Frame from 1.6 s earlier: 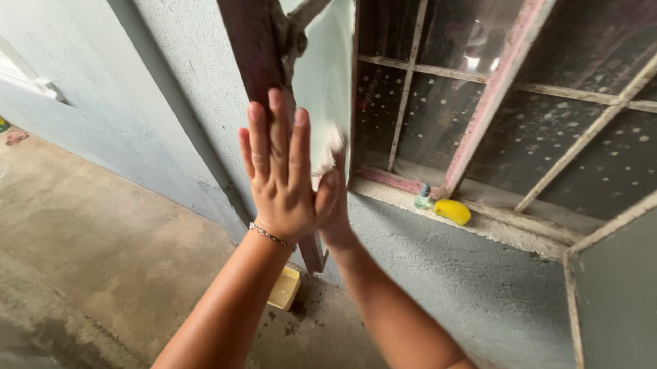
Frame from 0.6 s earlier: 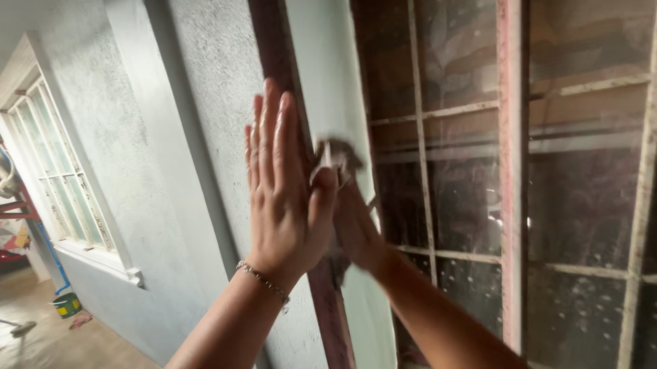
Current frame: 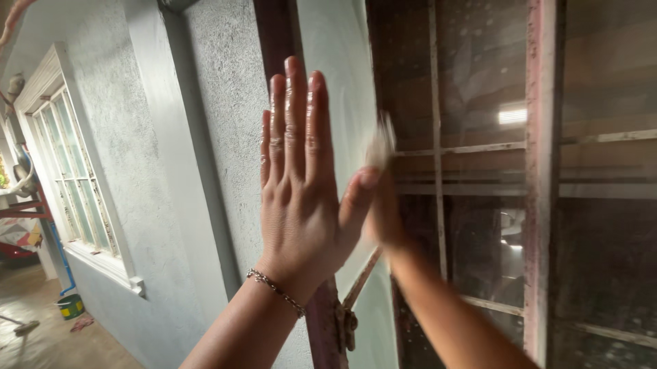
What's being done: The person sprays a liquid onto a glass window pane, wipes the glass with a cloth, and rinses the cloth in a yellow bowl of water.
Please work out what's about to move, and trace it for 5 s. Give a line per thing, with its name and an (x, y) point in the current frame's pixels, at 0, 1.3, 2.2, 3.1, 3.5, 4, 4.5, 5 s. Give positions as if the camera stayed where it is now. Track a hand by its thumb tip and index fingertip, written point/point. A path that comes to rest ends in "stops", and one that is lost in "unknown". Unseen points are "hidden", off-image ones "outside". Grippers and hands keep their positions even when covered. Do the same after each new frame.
off-white cloth rag: (381, 144) (379, 71) (400, 211) outside outside outside outside outside
frosted window sash with maroon edge: (334, 225) (358, 254) (356, 245) (356, 245) (356, 245) hidden hidden hidden
left hand: (365, 167)/(311, 79) (391, 149)/(328, 66) (329, 185)/(286, 132) outside outside outside outside outside
right hand: (364, 124)/(350, 97) (373, 76)/(373, 65) (399, 204)/(386, 194) outside outside outside outside outside

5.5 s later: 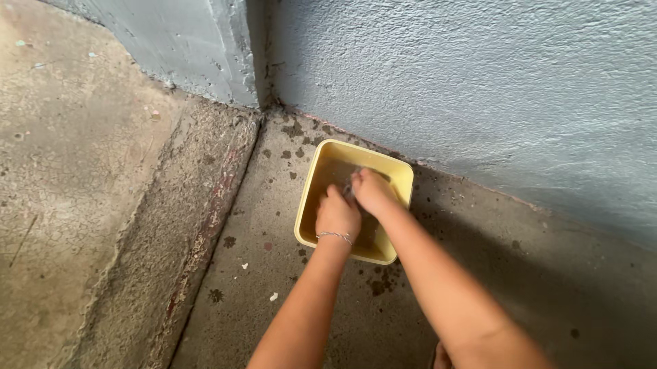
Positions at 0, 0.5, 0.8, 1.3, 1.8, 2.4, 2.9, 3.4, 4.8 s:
off-white cloth rag: (350, 188) (387, 185) (380, 179) (364, 192) (389, 193) hidden hidden hidden hidden
left hand: (352, 202)/(335, 187) (368, 199)/(363, 179) (376, 191)/(373, 170) (339, 161)/(368, 178) (396, 179)/(406, 166) (440, 251)/(434, 248) (396, 252)/(394, 246) (405, 240)/(405, 228) unknown
right hand: (356, 175)/(361, 180) (411, 172)/(400, 158) (401, 176)/(374, 164) (350, 191)/(356, 184) (409, 174)/(393, 169) (355, 189)/(336, 197) (343, 178)/(340, 190) (339, 178)/(337, 187) unknown

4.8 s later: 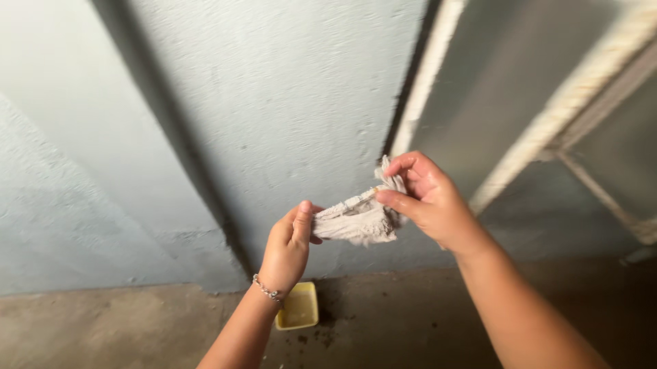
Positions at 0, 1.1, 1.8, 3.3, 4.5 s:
off-white cloth rag: (359, 215) outside (565, 134) (518, 32) outside
frosted window sash with maroon edge: (524, 82) (524, 82) (524, 82) outside outside
left hand: (308, 203)/(325, 213) outside (508, 104)/(493, 109) (506, 33)/(500, 9) outside
right hand: (381, 197)/(389, 179) (649, 165)/(601, 154) (646, 125)/(639, 71) (649, 59)/(585, 63) outside/(651, 73)

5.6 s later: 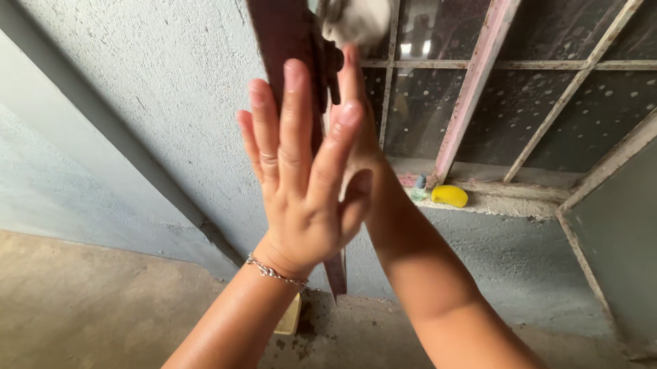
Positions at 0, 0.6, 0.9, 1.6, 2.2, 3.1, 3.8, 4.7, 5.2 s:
off-white cloth rag: (357, 21) (349, 22) (355, 246) (365, 182) (346, 215) (410, 143) (241, 24) outside outside
frosted window sash with maroon edge: (303, 46) (301, 41) (333, 56) (336, 95) (329, 91) (207, 61) (207, 61) (180, 64) (186, 79)
left hand: (350, 161)/(346, 105) (349, 145)/(343, 85) (358, 138)/(341, 78) (352, 136)/(331, 87) (350, 142)/(352, 90) (377, 129)/(405, 91) (103, 78)/outside unknown
right hand: (334, 107)/(335, 52) (355, 103)/(330, 50) (358, 190)/(328, 171) (363, 180)/(330, 157) (341, 182)/(340, 173) (449, 160)/(401, 164) (232, 30)/(226, 2) unknown

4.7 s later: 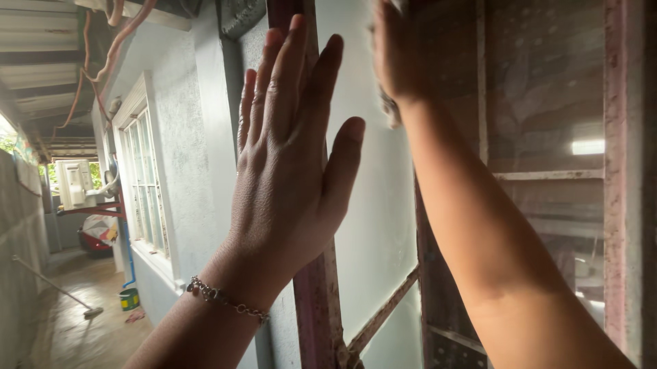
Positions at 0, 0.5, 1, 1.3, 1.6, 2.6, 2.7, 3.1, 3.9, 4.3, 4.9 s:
off-white cloth rag: (382, 62) (379, 180) (375, 129) (419, 120) (424, 139) (454, 252) (459, 253) outside hidden hidden outside
frosted window sash with maroon edge: (359, 236) (358, 247) (370, 268) (374, 268) (377, 274) (425, 257) (430, 278) (451, 268) outside stops
left hand: (351, 121)/(331, 38) (353, 119)/(312, 36) (404, 164)/(390, 72) (407, 159)/(393, 69) (412, 164)/(395, 78) (379, 246)/(372, 171) (374, 286)/(370, 210) outside/(400, 307) unknown
right hand: outside (368, 229)/(367, 168) (366, 144)/(375, 97) (404, 126)/(409, 79) (407, 164)/(415, 121) (445, 267)/(448, 239) (448, 263)/(450, 234) outside unknown

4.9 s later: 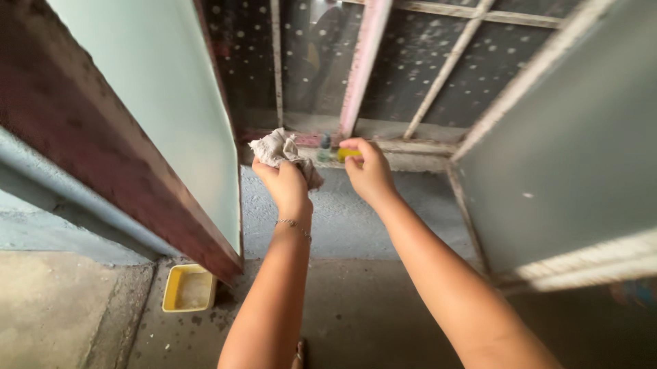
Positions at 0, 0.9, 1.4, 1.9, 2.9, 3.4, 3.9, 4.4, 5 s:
off-white cloth rag: (282, 154) (386, 150) (590, 182) (556, 170) (366, 211) (401, 195) (292, 123) (296, 136) (313, 138)
frosted window sash with rusty white frame: (575, 154) (575, 154) (575, 154) (618, 55) (502, 74) stops
small spray bottle with blue-grey top: (325, 149) (474, 198) (648, 230) (481, 221) hidden hidden hidden (414, 195) (423, 196)
left hand: (288, 166)/(268, 149) (380, 157)/(367, 131) (581, 206)/(610, 160) (642, 188)/(579, 118) (398, 200)/(372, 180) (427, 187)/(413, 167) (300, 118)/(283, 112) (302, 148)/(289, 135) (315, 138)/(301, 121)
right hand: (346, 158)/(343, 145) (454, 185)/(465, 176) outside (491, 253)/(504, 227) (469, 119)/(457, 113) (503, 73)/(497, 70) (474, 108)/(476, 97) (412, 195)/(425, 180) (419, 189)/(432, 175)

